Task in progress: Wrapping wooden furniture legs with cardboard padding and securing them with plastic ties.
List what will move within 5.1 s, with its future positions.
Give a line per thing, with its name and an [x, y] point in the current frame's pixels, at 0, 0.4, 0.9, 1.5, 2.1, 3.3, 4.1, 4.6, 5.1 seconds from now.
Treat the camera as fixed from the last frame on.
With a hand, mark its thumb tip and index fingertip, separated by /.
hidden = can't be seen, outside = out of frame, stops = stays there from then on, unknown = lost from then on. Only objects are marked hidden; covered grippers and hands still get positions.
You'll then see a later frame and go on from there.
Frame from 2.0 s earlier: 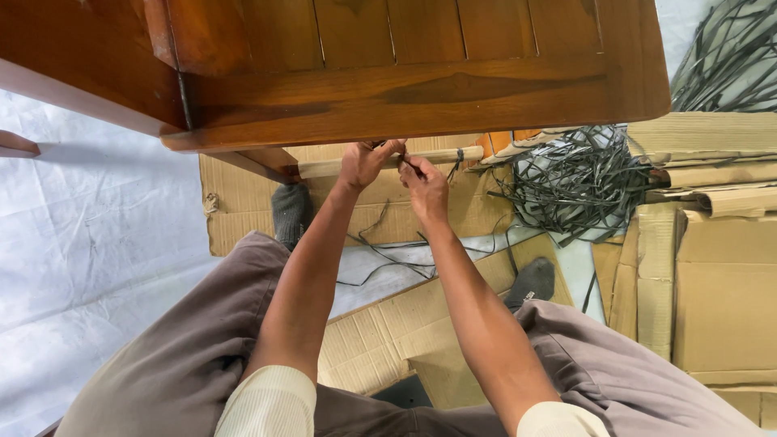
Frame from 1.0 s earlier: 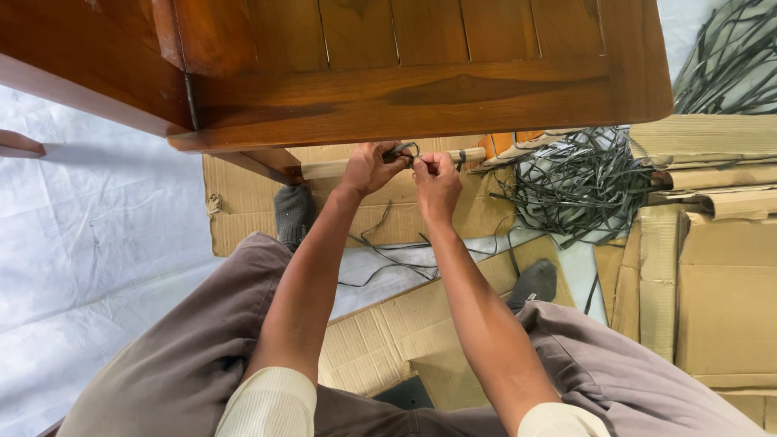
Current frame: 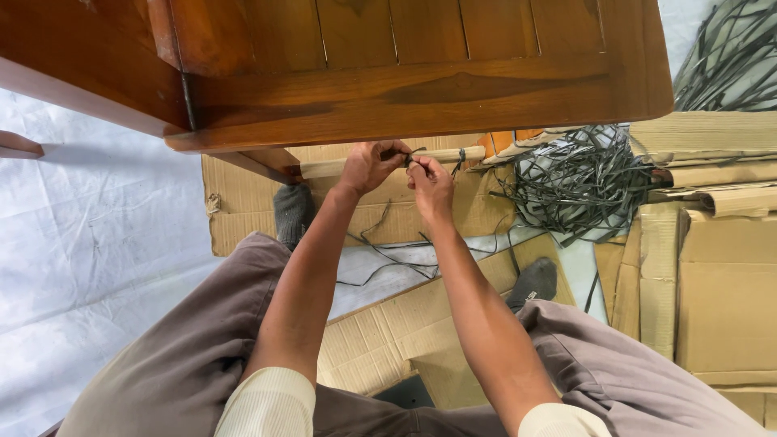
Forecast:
dark plastic tie strip: hidden hidden hidden hidden hidden [564, 203] [512, 196] [447, 225] [422, 225]
left hand: [404, 157]/[407, 152] [404, 152]/[408, 150] [408, 152]/[405, 154] [403, 145]/[394, 145] [415, 166]/[406, 146] [463, 280]/[468, 246] [471, 255]/[469, 237] [440, 207]/[448, 210] [419, 231]/[420, 226]
right hand: [414, 165]/[412, 160] [417, 167]/[414, 158] [411, 165]/[409, 159] [412, 187]/[411, 187] [429, 207]/[427, 209] [561, 202]/[567, 197] [531, 206]/[523, 197] [450, 236]/[450, 239] [431, 207]/[422, 203]

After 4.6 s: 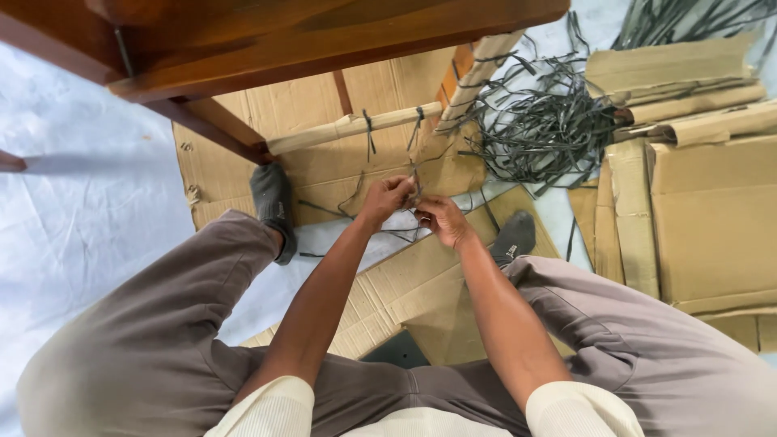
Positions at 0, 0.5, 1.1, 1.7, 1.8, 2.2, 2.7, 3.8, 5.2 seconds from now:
dark plastic tie strip: [415, 194] [391, 195] [357, 177] [337, 142] [340, 142] [340, 138] [334, 125] [332, 113] [335, 130]
left hand: [407, 177]/[416, 181] [388, 201]/[390, 198] [319, 139]/[319, 123] [324, 118]/[324, 127] [327, 115]/[324, 133] [333, 120]/[330, 122] [331, 113]/[329, 115] [331, 119]/[328, 122] [331, 119]/[329, 124]
right hand: [419, 203]/[420, 206] [397, 176]/[389, 175] [359, 183]/[353, 187] [344, 148]/[337, 142] [346, 147]/[347, 152] [345, 147]/[344, 150] [346, 135]/[340, 141] [349, 109]/[342, 119] [347, 156]/[345, 159]

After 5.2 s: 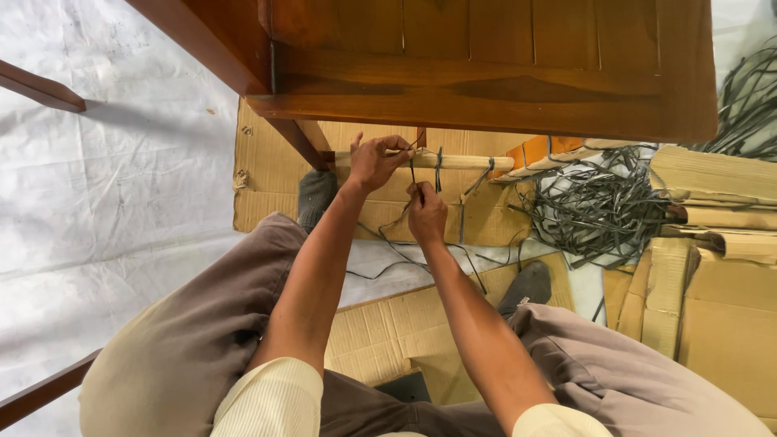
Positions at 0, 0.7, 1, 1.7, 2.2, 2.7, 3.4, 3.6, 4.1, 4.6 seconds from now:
left hand: [412, 151]/[408, 153] [413, 159]/[412, 156] [414, 160]/[414, 157] [413, 154]/[411, 152] [410, 152]/[409, 150] [402, 135]/[408, 141] [413, 146]/[409, 152] [409, 139]/[403, 147] [406, 133]/[402, 140] [409, 142]/[401, 134]
right hand: [415, 188]/[411, 190] [416, 177]/[421, 179] [419, 162]/[423, 159] [420, 152]/[423, 153] [416, 159]/[418, 153] [419, 162]/[413, 159] [418, 159]/[415, 160] [417, 168]/[415, 173] [420, 173]/[418, 175] [418, 175]/[415, 178]

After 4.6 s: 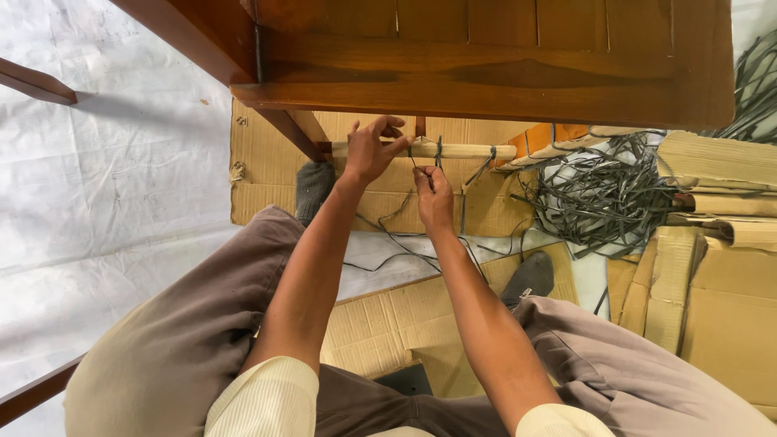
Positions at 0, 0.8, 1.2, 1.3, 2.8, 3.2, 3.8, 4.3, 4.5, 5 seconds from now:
left hand: [408, 136]/[399, 128] [402, 152]/[392, 142] [407, 149]/[403, 142] [407, 146]/[403, 143] [410, 148]/[409, 146] [406, 148]/[405, 146] [402, 148]/[403, 144] [400, 151]/[399, 150] stops
right hand: [417, 170]/[414, 173] [417, 171]/[415, 175] [423, 166]/[417, 163] [425, 162]/[419, 155] [415, 150]/[416, 144] [413, 143]/[421, 143] [412, 152]/[411, 147] [410, 152]/[406, 152] stops

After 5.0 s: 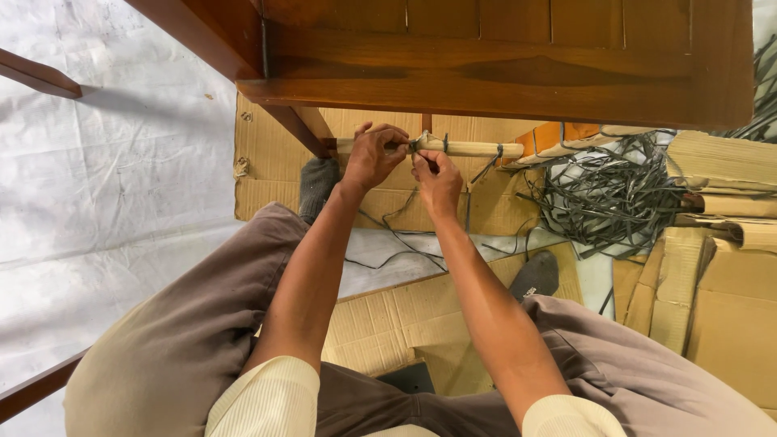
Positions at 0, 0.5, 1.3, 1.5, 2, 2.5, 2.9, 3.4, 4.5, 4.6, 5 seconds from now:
dark plastic tie strip: hidden hidden hidden hidden hidden hidden hidden [599, 231] [482, 217] [488, 220] [467, 212]
left hand: [404, 148]/[404, 147] [403, 144]/[403, 141] [410, 139]/[404, 140] [411, 140]/[404, 141] [421, 149]/[412, 135] [477, 203]/[474, 165] [503, 263]/[513, 244] [491, 275]/[497, 256] [469, 218]/[469, 220] [466, 228]/[465, 230] [462, 210]/[465, 212]
right hand: [417, 156]/[416, 155] [419, 166]/[420, 170] [419, 167]/[423, 171] [419, 169]/[423, 173] [439, 188]/[443, 192] [512, 206]/[513, 205] [571, 225]/[576, 224] [595, 236]/[593, 232] [498, 216]/[486, 210] [505, 212]/[494, 209] [477, 211]/[466, 217]

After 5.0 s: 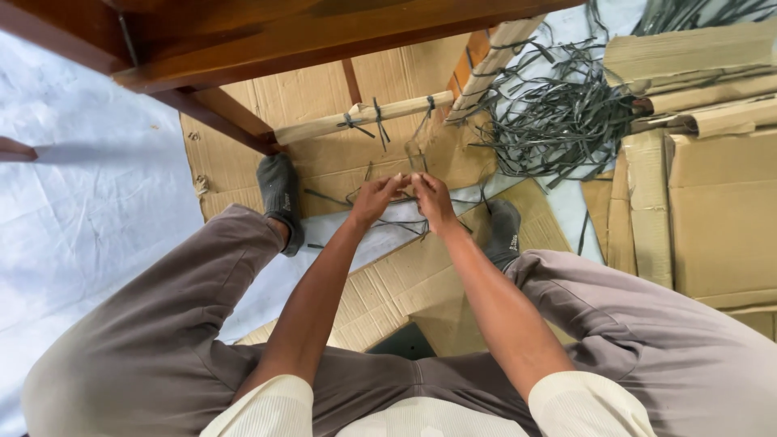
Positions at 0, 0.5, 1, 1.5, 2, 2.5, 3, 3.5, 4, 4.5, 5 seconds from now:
dark plastic tie strip: [407, 180] [370, 169] [338, 160] [329, 157] [306, 137] [321, 139] [296, 112] [297, 112] [306, 103] [306, 111] [307, 117]
left hand: [401, 179]/[408, 181] [359, 156]/[361, 166] [316, 133]/[313, 133] [295, 142]/[296, 114] [296, 135]/[292, 108] [315, 115]/[315, 124] [292, 102]/[291, 107] [286, 114]/[285, 113] [293, 119]/[293, 113] [294, 109]/[291, 112] [295, 110]/[292, 112]
right hand: [414, 176]/[406, 185] [393, 183]/[397, 191] [361, 177]/[363, 185] [355, 178]/[359, 183] [316, 140]/[313, 137] [317, 137]/[315, 135] [313, 140]/[313, 142] [306, 109]/[307, 118] [304, 98]/[305, 108] [321, 102]/[326, 122] [310, 134]/[310, 114]

